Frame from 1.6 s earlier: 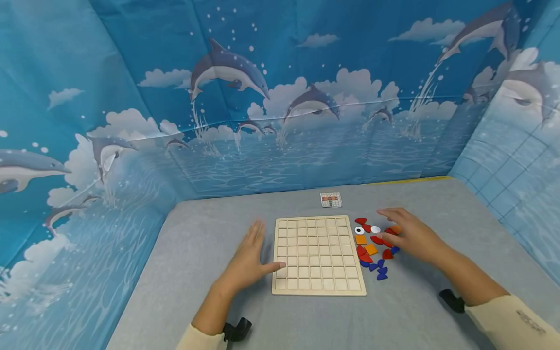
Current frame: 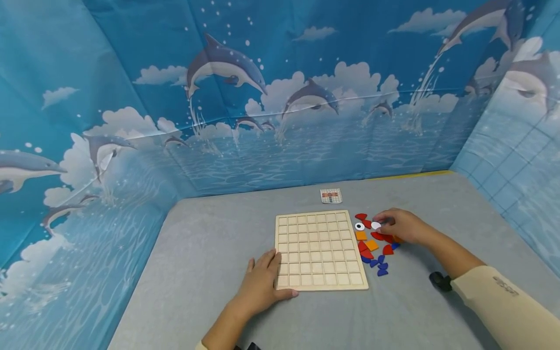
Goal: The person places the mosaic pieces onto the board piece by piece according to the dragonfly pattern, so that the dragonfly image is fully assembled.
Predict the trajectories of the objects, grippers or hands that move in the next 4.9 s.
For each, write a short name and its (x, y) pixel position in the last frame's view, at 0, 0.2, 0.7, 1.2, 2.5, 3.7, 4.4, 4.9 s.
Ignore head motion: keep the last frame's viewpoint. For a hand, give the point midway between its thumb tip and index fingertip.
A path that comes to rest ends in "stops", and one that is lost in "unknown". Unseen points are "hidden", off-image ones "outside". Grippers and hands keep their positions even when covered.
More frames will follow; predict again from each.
white eye tile: (375, 225) (376, 226) (375, 226) (376, 226) (355, 211) (309, 218) (303, 223) (302, 226)
right hand: (382, 227) (382, 228) (382, 229) (383, 227) (365, 211) (319, 215) (311, 220) (311, 224)

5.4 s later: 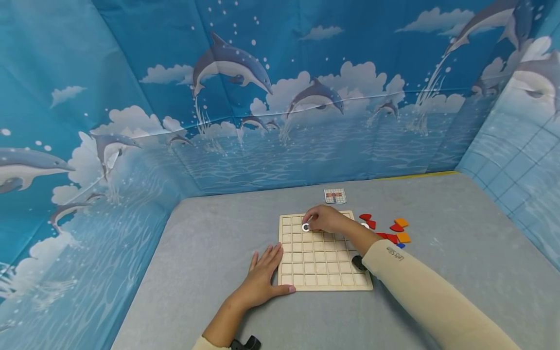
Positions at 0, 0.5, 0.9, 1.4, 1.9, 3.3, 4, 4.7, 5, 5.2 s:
white eye tile: (364, 226) (364, 226) (364, 226) (364, 226) (364, 226) (364, 228) (367, 228) (348, 222) (339, 222) (333, 224)
right hand: (315, 226) (314, 225) (315, 223) (326, 212) (352, 208) (370, 227) (373, 228) (356, 220) (348, 219) (342, 220)

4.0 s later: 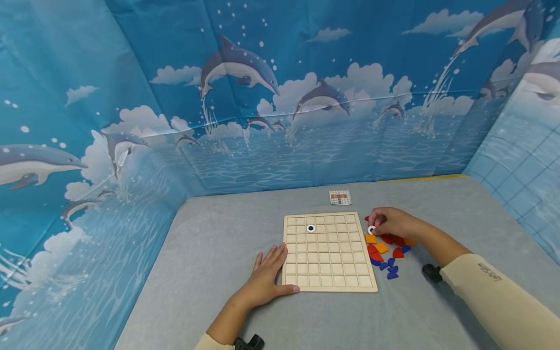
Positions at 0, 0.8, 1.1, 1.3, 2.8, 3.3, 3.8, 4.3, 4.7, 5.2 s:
white eye tile: (372, 229) (353, 224) (344, 223) (338, 225) (320, 227) stops
right hand: (378, 230) (361, 221) (353, 221) (347, 221) (330, 225) (330, 226) (332, 220) (343, 208) (357, 206) (371, 207)

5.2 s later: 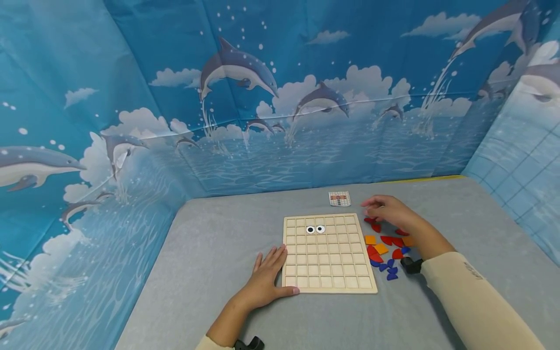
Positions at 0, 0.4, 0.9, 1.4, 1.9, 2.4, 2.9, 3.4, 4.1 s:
red quarter-circle tile: (369, 220) (369, 220) (369, 220) (368, 219) (364, 213) (349, 214) (331, 225) (320, 231) (313, 238)
right hand: (371, 208) (377, 214) (376, 219) (376, 222) (371, 214) (356, 216) (339, 224) (328, 230) (322, 237)

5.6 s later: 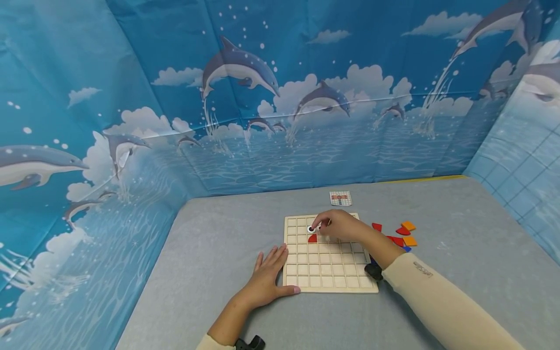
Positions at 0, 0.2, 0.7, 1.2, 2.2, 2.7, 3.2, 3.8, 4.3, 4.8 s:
red quarter-circle tile: (377, 227) (377, 227) (377, 227) (377, 227) (377, 227) (377, 226) (377, 227) (376, 227) (359, 228) (339, 232)
right hand: (324, 230) (329, 225) (345, 214) (365, 211) (384, 222) (384, 229) (387, 230) (384, 228) (365, 227) (347, 231)

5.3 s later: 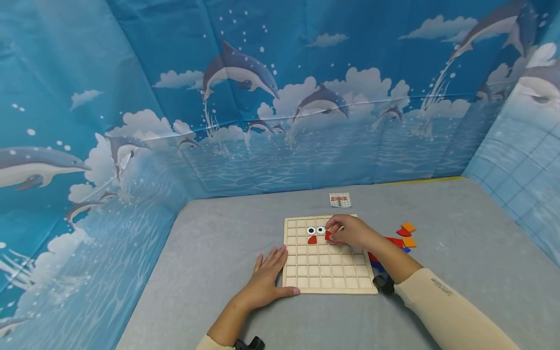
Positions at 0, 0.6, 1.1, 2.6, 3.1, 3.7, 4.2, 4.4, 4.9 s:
right hand: (336, 233) (330, 236) (331, 237) (346, 221) (373, 221) (391, 235) (393, 240) stops

